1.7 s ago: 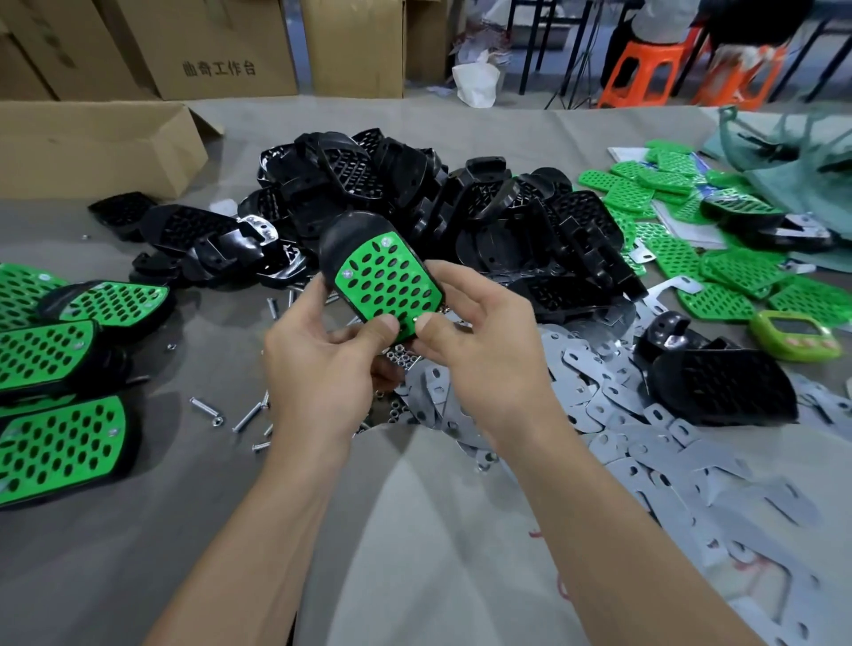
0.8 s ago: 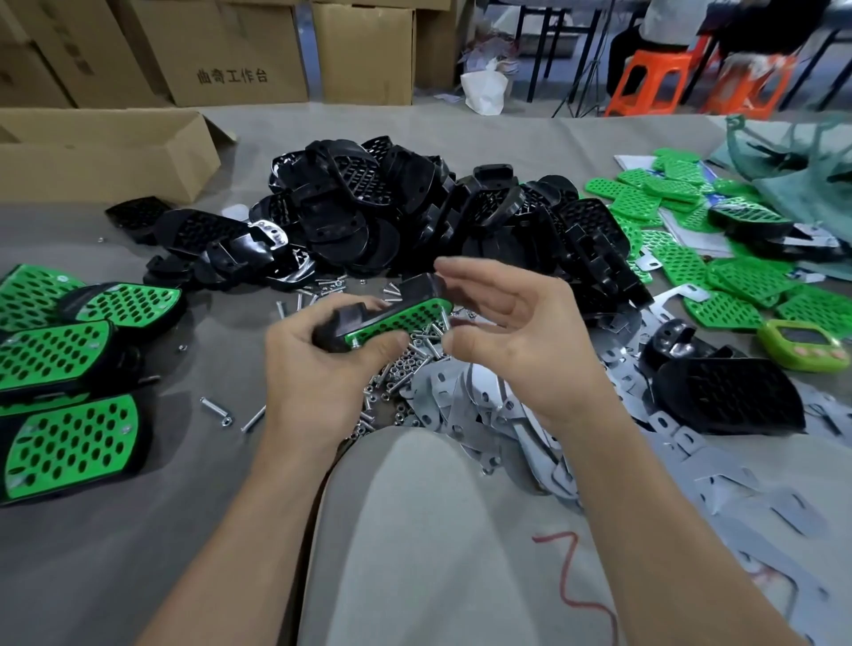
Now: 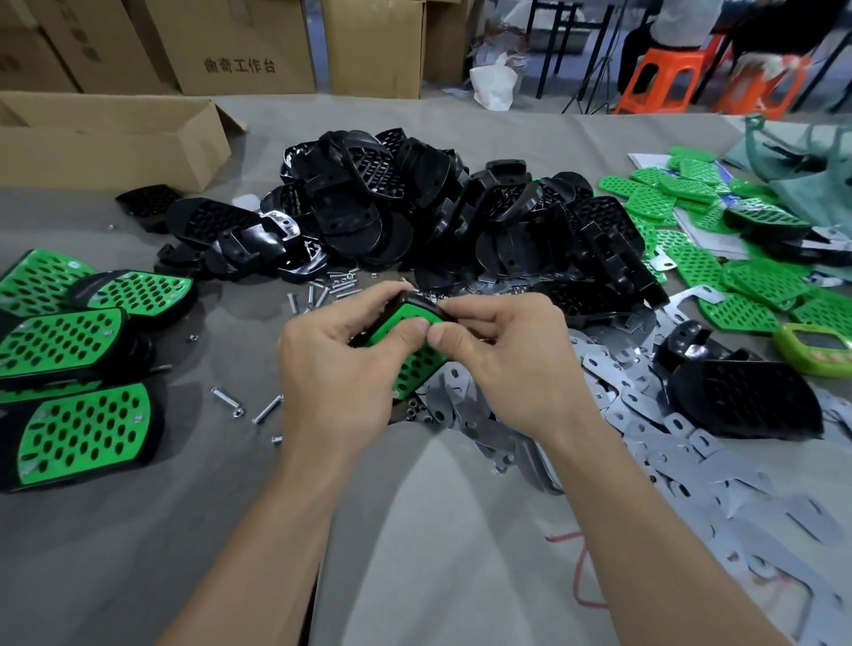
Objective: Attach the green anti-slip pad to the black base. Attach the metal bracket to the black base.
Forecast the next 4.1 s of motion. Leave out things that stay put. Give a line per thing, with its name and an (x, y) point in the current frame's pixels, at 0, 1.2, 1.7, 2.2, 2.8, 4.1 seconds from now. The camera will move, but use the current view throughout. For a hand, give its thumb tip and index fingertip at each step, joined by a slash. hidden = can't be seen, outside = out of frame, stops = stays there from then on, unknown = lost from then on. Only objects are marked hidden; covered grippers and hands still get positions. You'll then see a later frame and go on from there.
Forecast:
black base with green perforated pad: (406, 344) (410, 354) (407, 354) (404, 360) (383, 350) (421, 582)
left hand: (423, 315)/(419, 275) (399, 303)/(403, 292) (429, 321)/(406, 286) (411, 309)/(407, 297) (373, 291)/(369, 294) (375, 641)/(380, 553)
right hand: (421, 335)/(419, 322) (513, 276)/(438, 276) (459, 357)/(413, 291) (420, 364)/(412, 308) (415, 392)/(384, 339) (500, 609)/(446, 569)

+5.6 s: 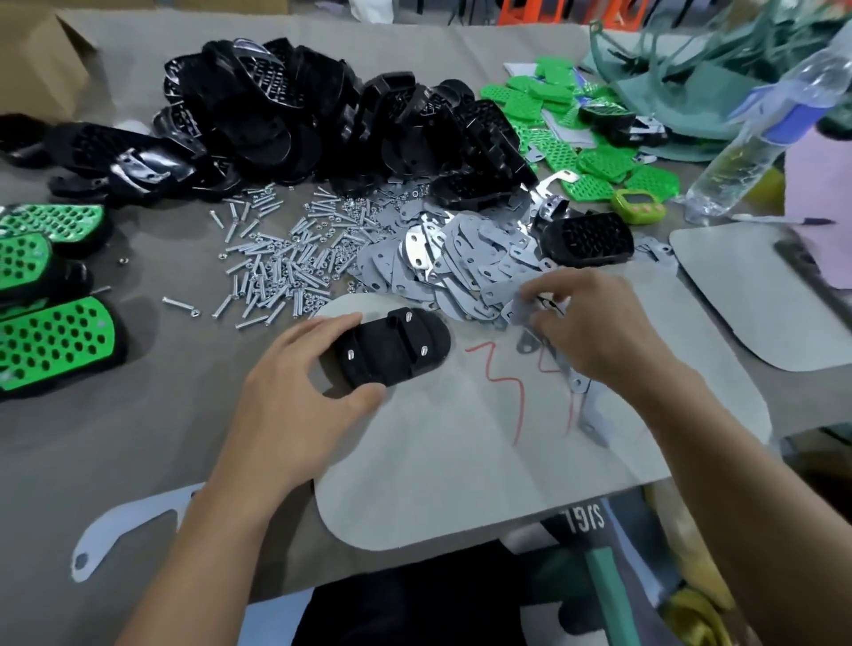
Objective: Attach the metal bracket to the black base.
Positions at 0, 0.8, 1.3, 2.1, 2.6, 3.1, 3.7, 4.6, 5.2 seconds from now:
curved flat metal bracket: (527, 309) (423, 354) (398, 330) (396, 362) (399, 367) stops
left hand: (380, 389)/(358, 312) (384, 391)/(364, 309) (359, 334)/(366, 332) (370, 376)/(367, 382) (373, 375)/(376, 384) (369, 378)/(359, 409) (351, 413)/(348, 396) (368, 408)/(371, 380) (370, 396)/(359, 373)
right hand: (534, 316)/(516, 306) (440, 335)/(454, 326) (420, 321)/(431, 336) (400, 334)/(390, 316) (408, 331)/(405, 332) (402, 331)/(390, 322) (414, 326)/(390, 327) (384, 338)/(393, 319) (388, 339)/(390, 321)

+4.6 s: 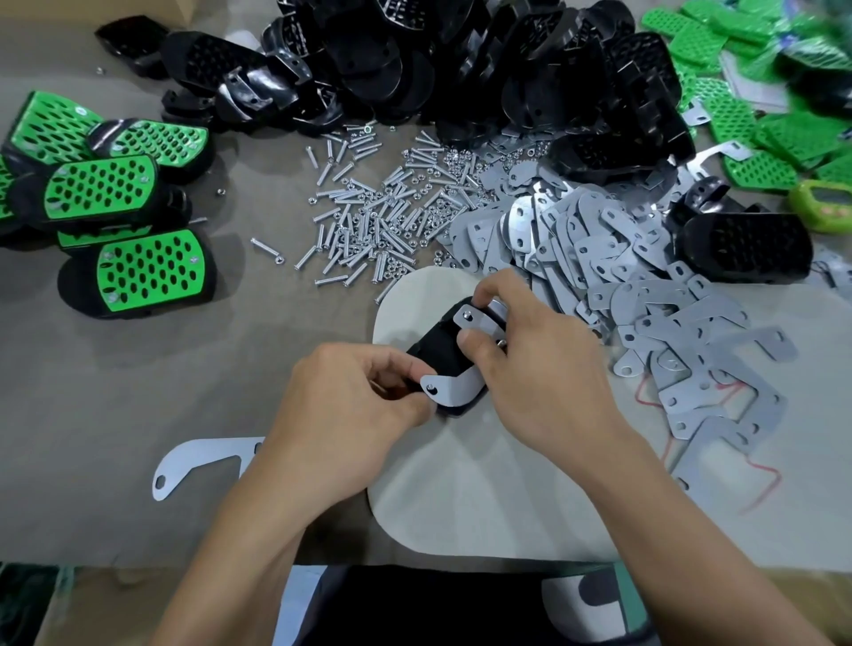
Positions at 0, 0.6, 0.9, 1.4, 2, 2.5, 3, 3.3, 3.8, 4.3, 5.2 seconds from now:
black base with green perforated pad: (457, 357) (456, 358) (454, 356) (452, 358) (456, 360) (466, 350) (465, 346) (465, 346) (462, 347) (464, 346) (476, 337)
curved flat metal bracket: (473, 369) (471, 368) (470, 369) (469, 370) (470, 367) (478, 365) (476, 362) (475, 360) (474, 362) (484, 356) (499, 342)
left hand: (432, 400)/(442, 375) (437, 390)/(430, 364) (439, 398)/(418, 374) (443, 397)/(407, 382) (443, 387)/(409, 383) (452, 399)/(462, 357) (428, 398)/(438, 366) (440, 390)/(445, 365) (429, 375)/(431, 366) (426, 369)/(420, 384) (488, 354)/(475, 285)
right hand: (464, 327)/(478, 308) (468, 328)/(475, 310) (466, 328)/(476, 308) (466, 326)/(481, 312) (459, 332)/(480, 312) (487, 335)/(489, 308) (485, 332)/(487, 301) (487, 329)/(483, 297) (488, 334)/(479, 296) (465, 336)/(480, 300) (508, 354)/(501, 303)

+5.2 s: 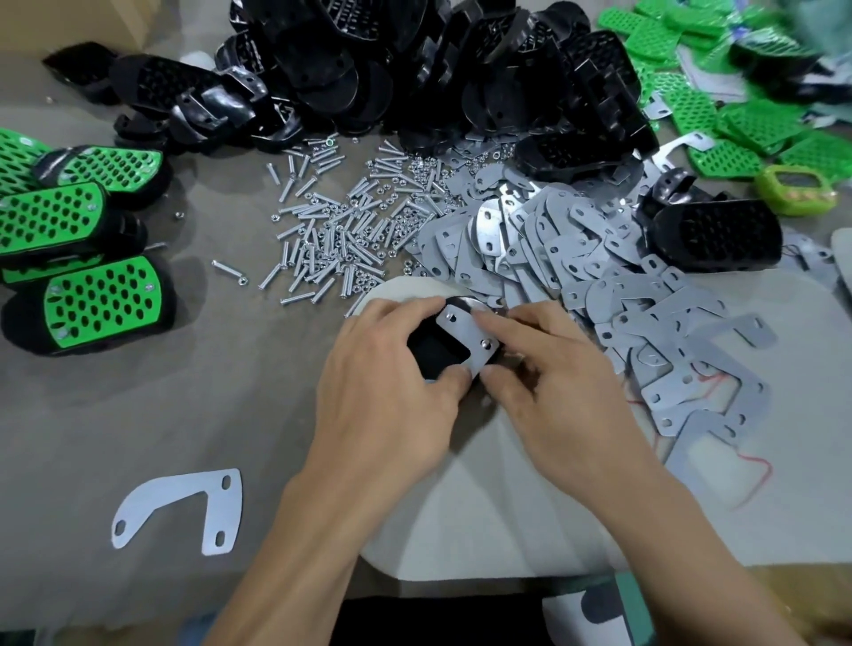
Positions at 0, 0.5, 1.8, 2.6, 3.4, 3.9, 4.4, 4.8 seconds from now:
black base with green perforated pad: (446, 346) (454, 345) (431, 369) (433, 369) (437, 368) (439, 361) stops
curved flat metal bracket: (474, 349) (478, 349) (445, 373) (452, 375) (450, 377) (449, 375) stops
left hand: (463, 363)/(445, 293) (471, 353)/(457, 304) (429, 334)/(422, 295) (431, 333)/(435, 295) (423, 327)/(430, 286) (416, 321)/(429, 285) stops
right hand: (485, 361)/(473, 309) (486, 366)/(476, 312) (441, 345)/(453, 285) (452, 339)/(446, 299) (512, 231)/(466, 210) (477, 180)/(483, 179) (462, 147)/(494, 156) (440, 186)/(460, 177)

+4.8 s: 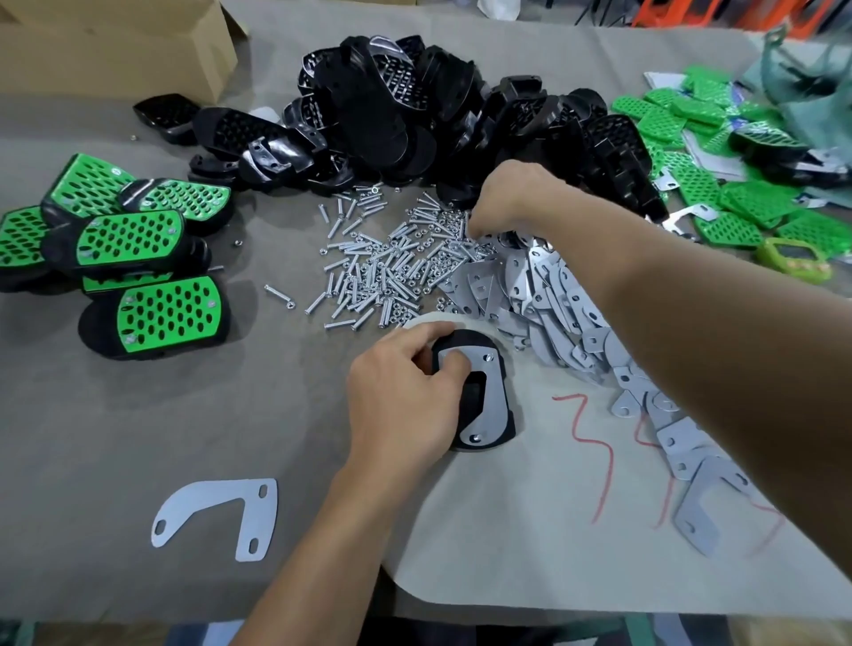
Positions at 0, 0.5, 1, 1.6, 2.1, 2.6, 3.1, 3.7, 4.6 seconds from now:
curved flat metal bracket: (493, 393) (492, 396) (496, 426) (496, 426) (496, 426) (496, 426) (496, 426) (496, 426) (507, 407)
curved flat metal bracket: (477, 222) (464, 208) (446, 308) (477, 328) (456, 348) (452, 393) (454, 393) (452, 391) (445, 384)
left hand: (454, 352)/(462, 322) (451, 352)/(463, 322) (428, 322)/(434, 329) (511, 362)/(483, 306) (451, 360)/(445, 334) (449, 385)/(457, 396) (444, 389)/(456, 398) (440, 390)/(436, 418) (450, 374)/(446, 310)
right hand: (471, 234)/(491, 229) (492, 211)/(499, 212) (489, 326)/(496, 334) (494, 312)/(500, 301) (478, 364)/(476, 360) (480, 414)/(480, 409) (489, 421)/(483, 416) (469, 445)/(476, 422) (477, 432)/(484, 349)

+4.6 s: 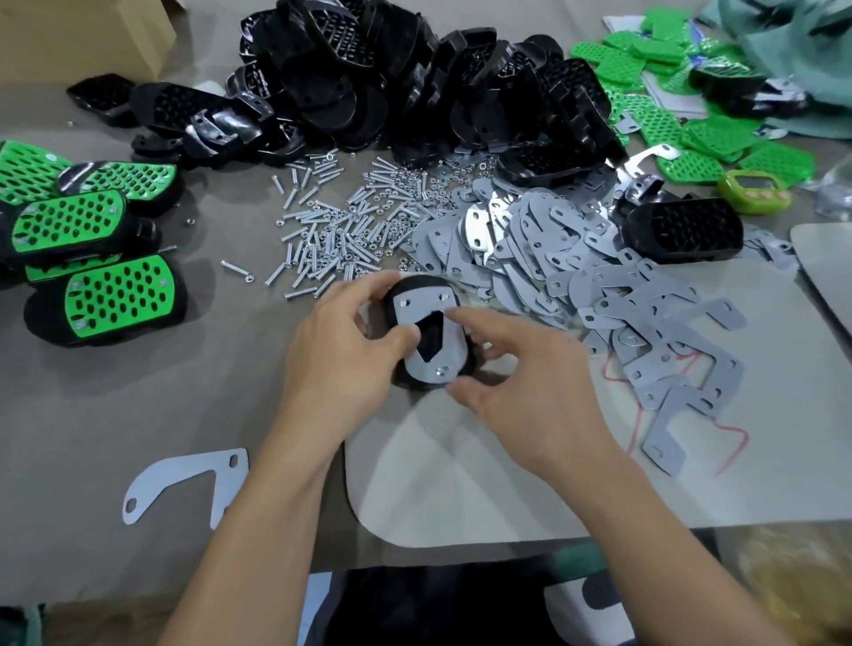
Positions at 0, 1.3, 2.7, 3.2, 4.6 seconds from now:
black base with green perforated pad: (429, 333) (413, 319) (414, 319) (415, 319) (421, 311)
curved flat metal bracket: (453, 338) (421, 319) (428, 317) (432, 313) (447, 304)
curved flat metal bracket: (410, 340) (397, 326) (397, 328) (396, 329) (409, 290)
small metal nut: hidden (404, 204) (423, 291) (433, 223) (456, 271)
left hand: (414, 329)/(407, 267) (401, 306)/(386, 257) (406, 307)/(384, 264) (405, 309)/(385, 262) (456, 338)/(452, 325)
right hand: (446, 384)/(445, 300) (406, 188)/(407, 200) (418, 287)/(430, 277) (427, 208)/(443, 259) (459, 271)/(460, 266)

